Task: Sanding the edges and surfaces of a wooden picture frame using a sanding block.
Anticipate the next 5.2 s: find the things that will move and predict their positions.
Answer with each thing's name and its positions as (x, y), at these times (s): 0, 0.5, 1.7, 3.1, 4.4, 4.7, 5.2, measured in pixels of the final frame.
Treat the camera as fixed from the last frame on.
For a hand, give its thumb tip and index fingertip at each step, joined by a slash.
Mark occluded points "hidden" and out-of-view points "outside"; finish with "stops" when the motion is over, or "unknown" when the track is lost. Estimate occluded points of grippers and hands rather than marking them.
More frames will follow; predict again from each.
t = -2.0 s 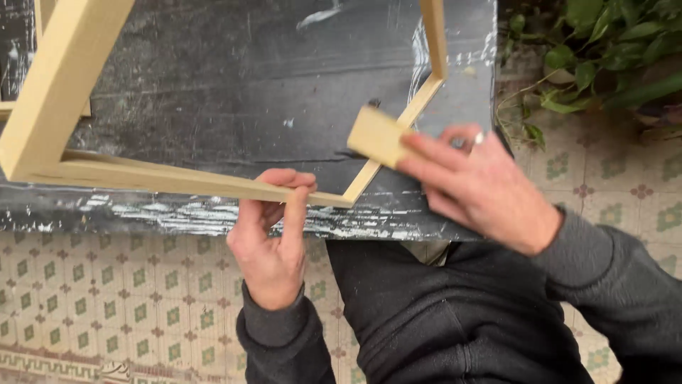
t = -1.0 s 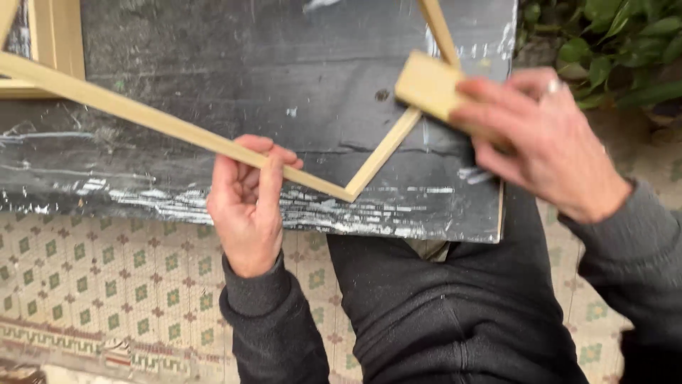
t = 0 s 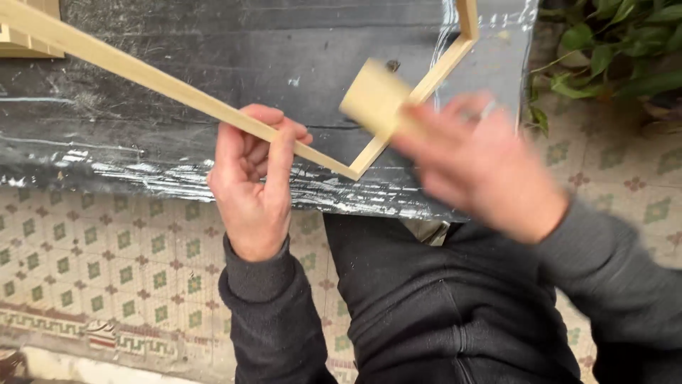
light wooden picture frame: (234, 117) (275, 125) (276, 115) (287, 166) (331, 169) (334, 170) (314, 179)
yellow sanding block: (400, 115) (433, 131) (423, 176) (578, 194) (479, 73) (477, 79) (482, 165)
left hand: (286, 128)/(277, 117) (300, 137)/(283, 122) (300, 133)/(276, 120) (313, 158)/(292, 132) (307, 171)/(289, 146) (307, 170)/(289, 145) (348, 177)/(310, 142)
right hand: (444, 168)/(418, 132) (428, 190)/(408, 159) (418, 216)/(399, 180) (581, 234)/(580, 194) (487, 140)/(478, 89) (487, 142)/(477, 97) (505, 215)/(487, 178)

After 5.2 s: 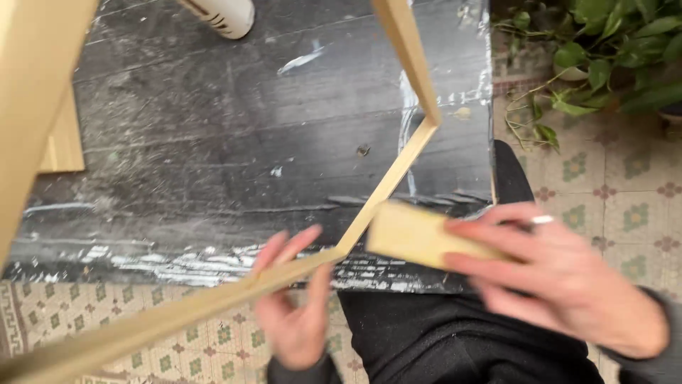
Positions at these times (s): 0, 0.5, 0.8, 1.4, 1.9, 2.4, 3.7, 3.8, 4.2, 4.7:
light wooden picture frame: (288, 274) (240, 272) (319, 311) (329, 287) (338, 286) (362, 260) (375, 235) (385, 243) (394, 225) (385, 217)
yellow sanding block: (448, 243) (473, 280) (394, 269) (318, 259) (339, 229) (388, 262) (350, 246) (424, 243) (475, 167) (419, 227)
left hand: (322, 266)/(281, 240) (239, 337)/(167, 314) (316, 333)/(260, 304) (314, 326)/(274, 311) (320, 327)/(281, 315) (313, 331)/(282, 314) (309, 330)/(285, 314) (312, 331)/(287, 314) (313, 329)/(298, 315) (316, 328)/(298, 317)
right hand: (478, 292)/(451, 260) (497, 331)/(471, 300) (392, 297)/(366, 273) (384, 312)/(353, 284) (392, 304)/(368, 280) (422, 294)/(388, 263) (420, 286)/(387, 255) (449, 274)/(413, 241) (481, 219)/(450, 184) (461, 251)/(427, 216)

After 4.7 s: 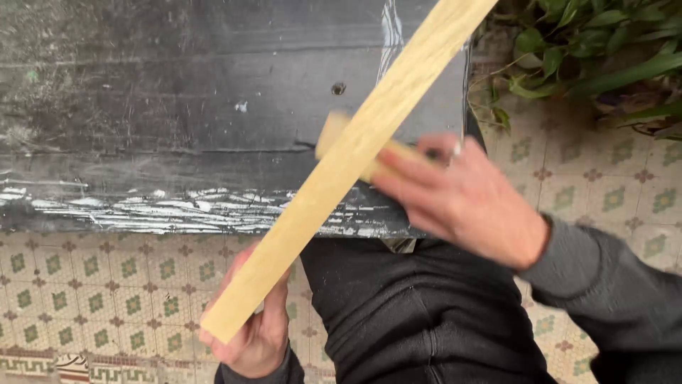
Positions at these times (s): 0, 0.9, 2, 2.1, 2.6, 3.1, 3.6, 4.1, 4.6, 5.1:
light wooden picture frame: (357, 144) (347, 114) (368, 150) (361, 150) (359, 151) (341, 164) (309, 189) (294, 218) (301, 207) (287, 226)
yellow sanding block: (389, 160) (451, 59) (490, 48) (428, 87) (479, 37) (401, 127) (422, 90) (342, 169) (401, 121) (330, 165)
left hand: (280, 254)/(262, 241) (277, 275)/(250, 259) (228, 217)/(213, 195) (222, 214)/(209, 192) (221, 216)/(207, 194) (216, 207)/(200, 184) (223, 201)/(207, 183) (215, 198)/(201, 175) (212, 196)/(199, 172) (215, 191)/(193, 163)
right hand: (427, 186)/(398, 148) (466, 130)/(443, 88) (485, 125)/(473, 83) (473, 134)/(455, 95) (480, 117)/(465, 75) (448, 160)/(421, 117) (419, 162)/(392, 125) (391, 206)/(360, 176) (412, 186)/(386, 157) (372, 198)/(344, 169)

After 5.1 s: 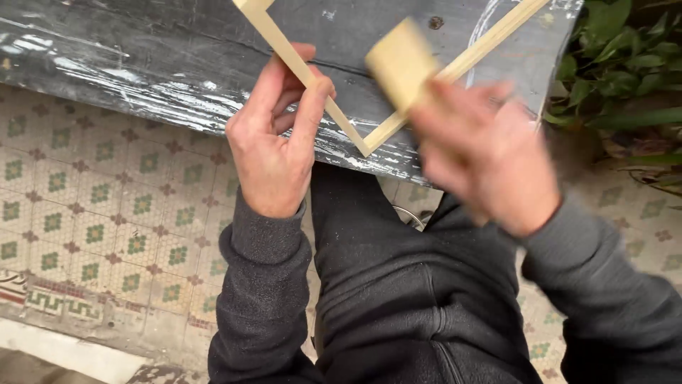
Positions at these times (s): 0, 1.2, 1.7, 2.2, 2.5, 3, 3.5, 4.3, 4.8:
light wooden picture frame: (378, 137) (331, 127) (367, 142) (310, 56) (313, 48) (314, 54) (320, 58) (322, 67) (323, 67)
yellow sanding block: (421, 96) (443, 141) (468, 128) (451, 148) (398, 132) (397, 148) (412, 149) (409, 153) (421, 128)
left hand: (319, 77)/(305, 39) (324, 87)/(298, 45) (331, 86)/(305, 47) (335, 84)/(309, 47) (335, 86)/(303, 50) (337, 89)/(308, 54) (337, 89)/(307, 54) (339, 94)/(308, 52) (345, 95)/(323, 53)
right hand: (449, 141)/(439, 100) (440, 190)/(429, 155) (452, 160)/(449, 120) (453, 181)/(447, 140) (405, 183)/(390, 145) (407, 185)/(392, 145) (414, 178)/(402, 137) (409, 190)/(397, 148) (418, 182)/(410, 141)

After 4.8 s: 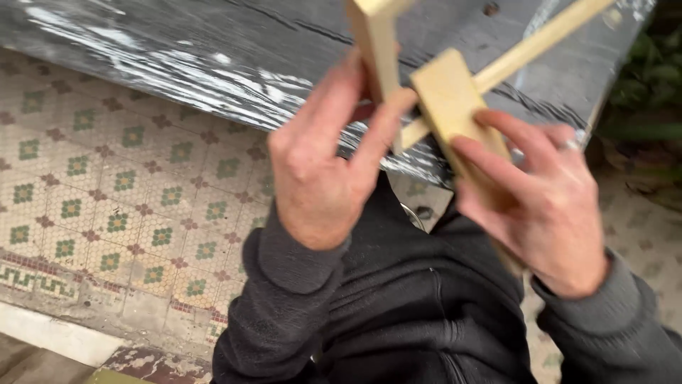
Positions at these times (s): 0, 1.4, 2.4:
light wooden picture frame: (382, 59) (374, 47) (374, 38)
yellow sanding block: (467, 137) (469, 128) (443, 161)
left hand: (403, 96)/(383, 42) (399, 101)/(372, 47) (403, 94)/(367, 41)
right hand: (456, 194)/(455, 150) (461, 190)/(457, 148) (440, 201)/(435, 158)

